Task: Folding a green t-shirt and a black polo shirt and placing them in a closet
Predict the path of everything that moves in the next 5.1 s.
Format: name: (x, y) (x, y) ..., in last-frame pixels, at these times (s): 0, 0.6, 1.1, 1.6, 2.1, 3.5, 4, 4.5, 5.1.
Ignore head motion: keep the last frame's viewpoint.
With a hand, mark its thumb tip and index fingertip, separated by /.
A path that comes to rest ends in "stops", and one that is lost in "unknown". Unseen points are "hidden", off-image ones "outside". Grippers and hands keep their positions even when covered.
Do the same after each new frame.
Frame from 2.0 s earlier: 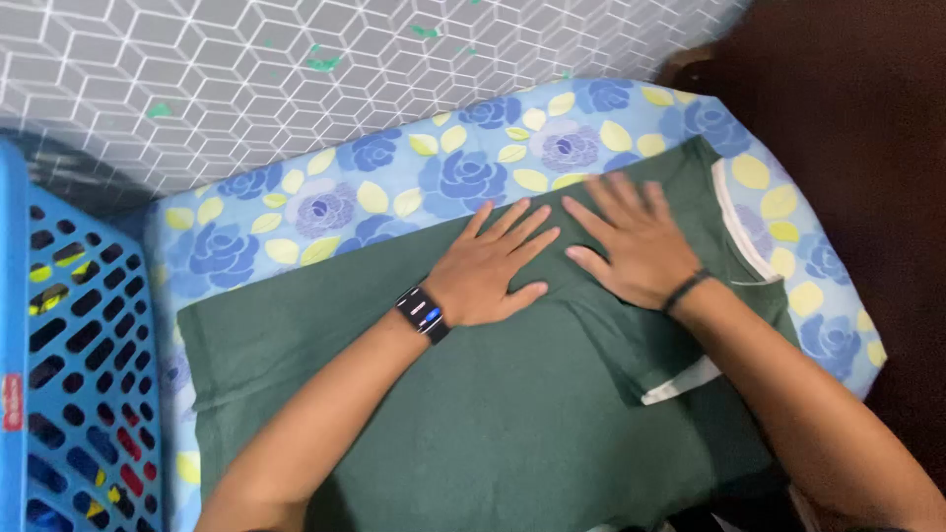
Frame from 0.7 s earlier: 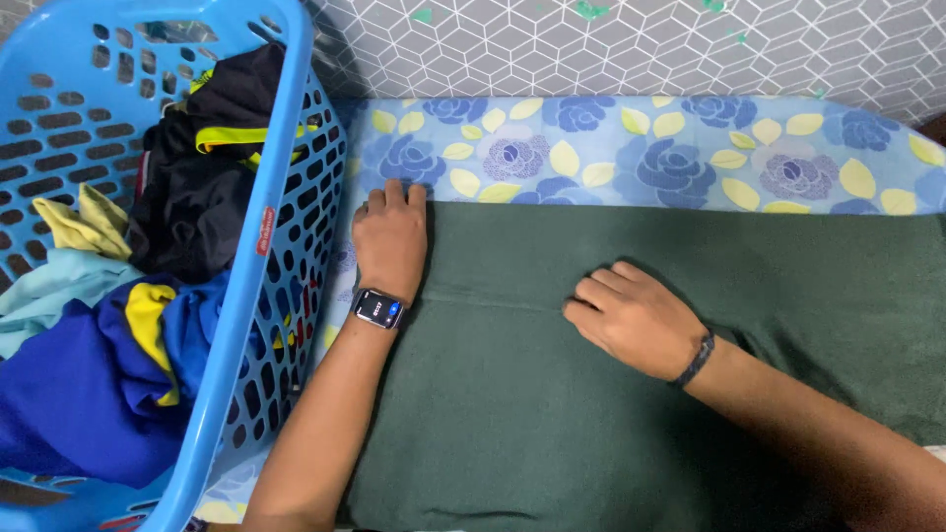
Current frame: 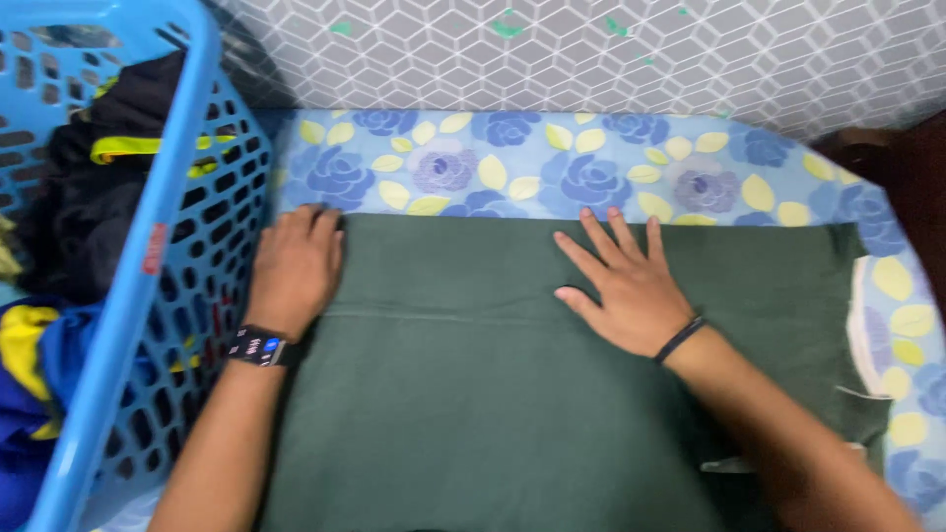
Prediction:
green t-shirt: (569, 377) (569, 377) (569, 377) (569, 377) (600, 349) (581, 349) (557, 374) (584, 378) (574, 295)
left hand: (339, 236)/(338, 215) (510, 287)/(521, 232) (355, 240)/(317, 204) (666, 467)/(730, 440) (733, 455)/(709, 462) (724, 329)/(739, 270) (455, 225)/(463, 204) (360, 196)/(337, 204) (359, 109)/(342, 113)
right hand: (563, 293)/(557, 236) (560, 293)/(579, 221) (607, 290)/(615, 220) (750, 492)/(768, 432) (806, 499)/(793, 458) (720, 296)/(739, 250) (813, 243)/(857, 249) (857, 243)/(876, 235) (796, 149)/(845, 123)

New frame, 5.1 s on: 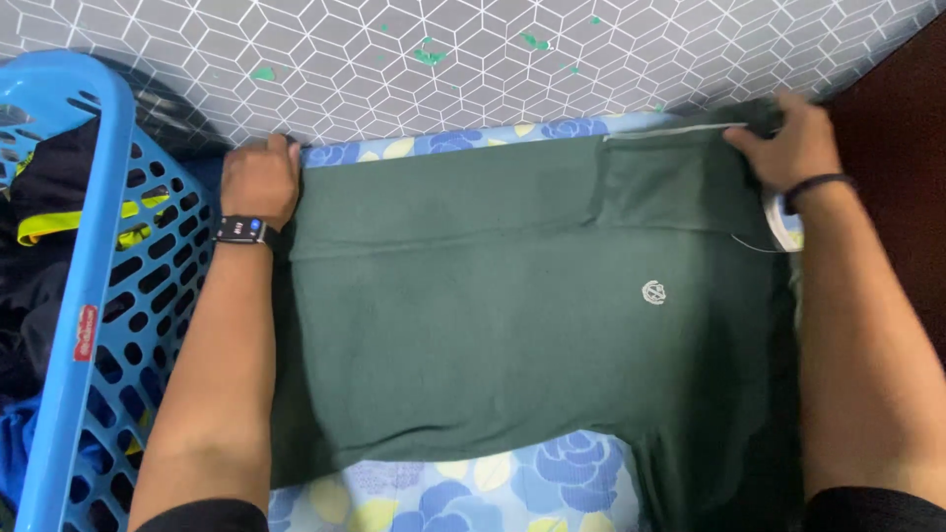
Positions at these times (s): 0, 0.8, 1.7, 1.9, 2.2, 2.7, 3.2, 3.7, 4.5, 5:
green t-shirt: (540, 303) (532, 310) (534, 305) (534, 257) (528, 243) (515, 232) (507, 231) (517, 236) (509, 223) (507, 224)
left hand: (297, 149)/(281, 156) (339, 393)/(325, 334) (248, 430)/(255, 391) (232, 371)/(243, 347) (225, 320)/(243, 277) (227, 272)/(236, 252) (258, 305)/(224, 294) (254, 359)/(230, 338) (297, 226)/(289, 227) (277, 215)/(274, 221)
right hand: (727, 134)/(768, 103) (751, 327)/(791, 278) unknown

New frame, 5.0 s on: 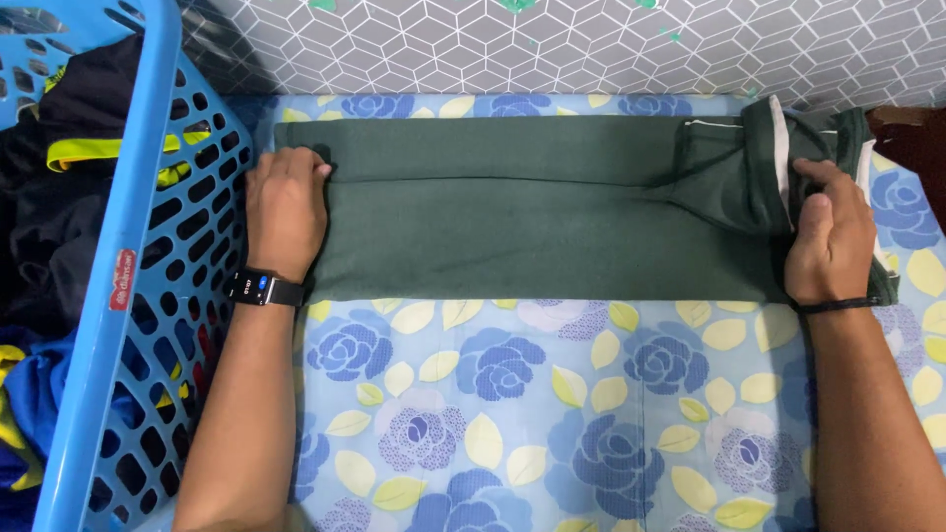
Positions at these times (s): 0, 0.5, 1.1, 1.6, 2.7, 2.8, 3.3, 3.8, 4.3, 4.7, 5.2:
green t-shirt: (569, 207) (564, 206) (558, 212) (558, 212) (560, 219) (556, 217) (568, 219) (572, 204) (558, 215) (557, 218) (586, 216)
left hand: (322, 169)/(317, 175) (337, 164)/(311, 177) (335, 187)/(338, 170) (511, 290)/(509, 218) (717, 231)/(737, 203) (708, 193)/(720, 173) (751, 148)/(751, 117) (745, 144)/(749, 98) (705, 119)/(691, 82) (683, 108)/(651, 77) (740, 161)/(738, 156)
right hand: (818, 197)/(797, 168) (739, 218)/(765, 172) (713, 233)/(761, 173) (553, 276)/(551, 206) (845, 222)/(840, 187) (845, 221)/(845, 188) (819, 201)/(852, 185) (861, 236)/(880, 240) (851, 230)/(865, 216) (787, 227)/(813, 176) (798, 200)/(883, 142)

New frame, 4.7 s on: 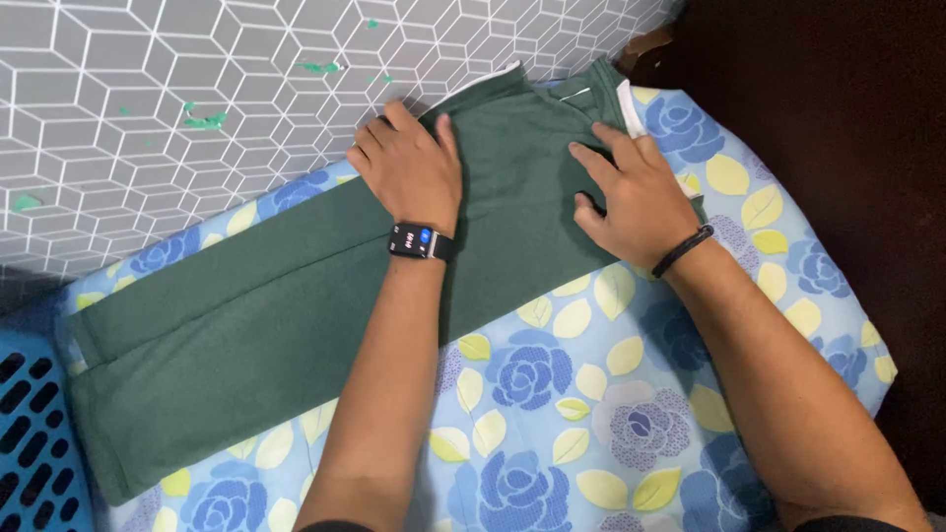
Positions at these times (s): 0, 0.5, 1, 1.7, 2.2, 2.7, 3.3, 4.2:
green t-shirt: (377, 281) (385, 276) (368, 286) (373, 283) (373, 283) (373, 283) (363, 279) (359, 291)
left hand: (446, 128)/(395, 117) (489, 166)/(488, 161) (516, 249)/(512, 249) (543, 261)/(534, 229) (525, 271)/(515, 211) (197, 326)/(166, 289) (109, 362)/(114, 364) (87, 385)/(70, 304)
right hand: (579, 196)/(571, 145) (565, 174)/(586, 102) (585, 210)/(591, 195) (603, 207)/(586, 189) (537, 201)/(531, 155) (465, 200)/(474, 143) (377, 238)/(360, 215) (193, 302)/(198, 283)

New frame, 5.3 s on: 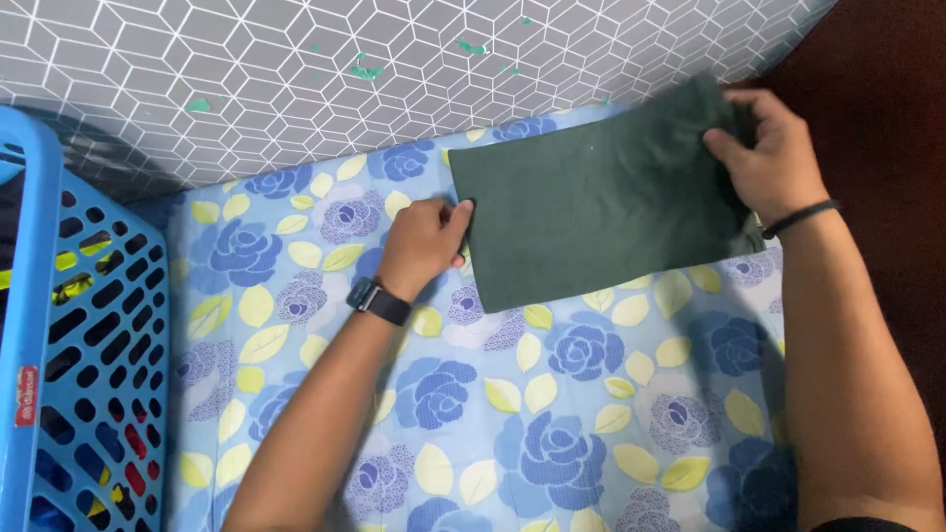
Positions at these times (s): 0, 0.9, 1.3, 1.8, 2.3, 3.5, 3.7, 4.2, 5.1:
green t-shirt: (606, 204) (522, 230) (440, 266) (448, 265) (444, 270) (441, 269) (444, 269) (445, 266) (430, 267)
left hand: (466, 204)/(453, 239) (388, 228)/(379, 224) (314, 273)/(289, 267) (373, 300)/(329, 263) (300, 264)/(295, 249) (324, 254)/(312, 227) (323, 256)/(329, 242) (316, 253)/(297, 223) (436, 317)/(419, 261)
right hand: (708, 137)/(717, 107) (624, 190)/(649, 175) (547, 258)/(580, 248) (576, 257)/(586, 244) (555, 226)/(577, 211) (542, 220)/(581, 195) (535, 215)/(579, 203) (547, 220)/(573, 200) (516, 320)/(525, 252)

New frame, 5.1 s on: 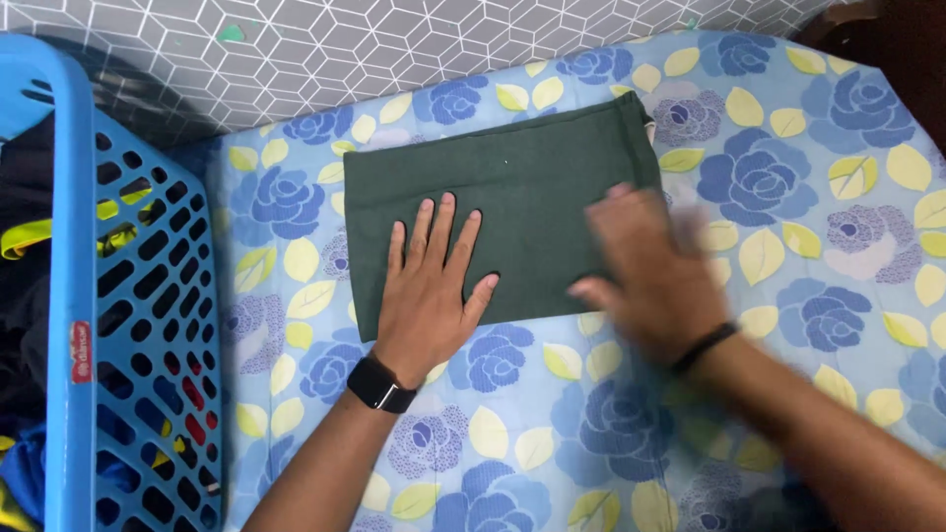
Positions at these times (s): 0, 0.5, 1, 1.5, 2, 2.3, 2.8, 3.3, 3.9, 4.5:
left hand: (495, 275)/(476, 214) (518, 332)/(498, 272) (355, 347)/(377, 319) (361, 334)/(348, 318) (373, 313)/(363, 258) (493, 234)/(483, 183) (457, 149)/(451, 143) (457, 131)/(435, 140) (475, 168)/(456, 120) (538, 211)/(512, 151)
right hand: (579, 281)/(595, 205) (616, 316)/(613, 287) (672, 294)/(631, 265) (668, 287)/(633, 263) (645, 266)/(621, 226) (534, 115)/(504, 122) (530, 141)/(537, 113) (552, 116)/(569, 117) (534, 135)/(550, 113) (542, 199)/(566, 135)

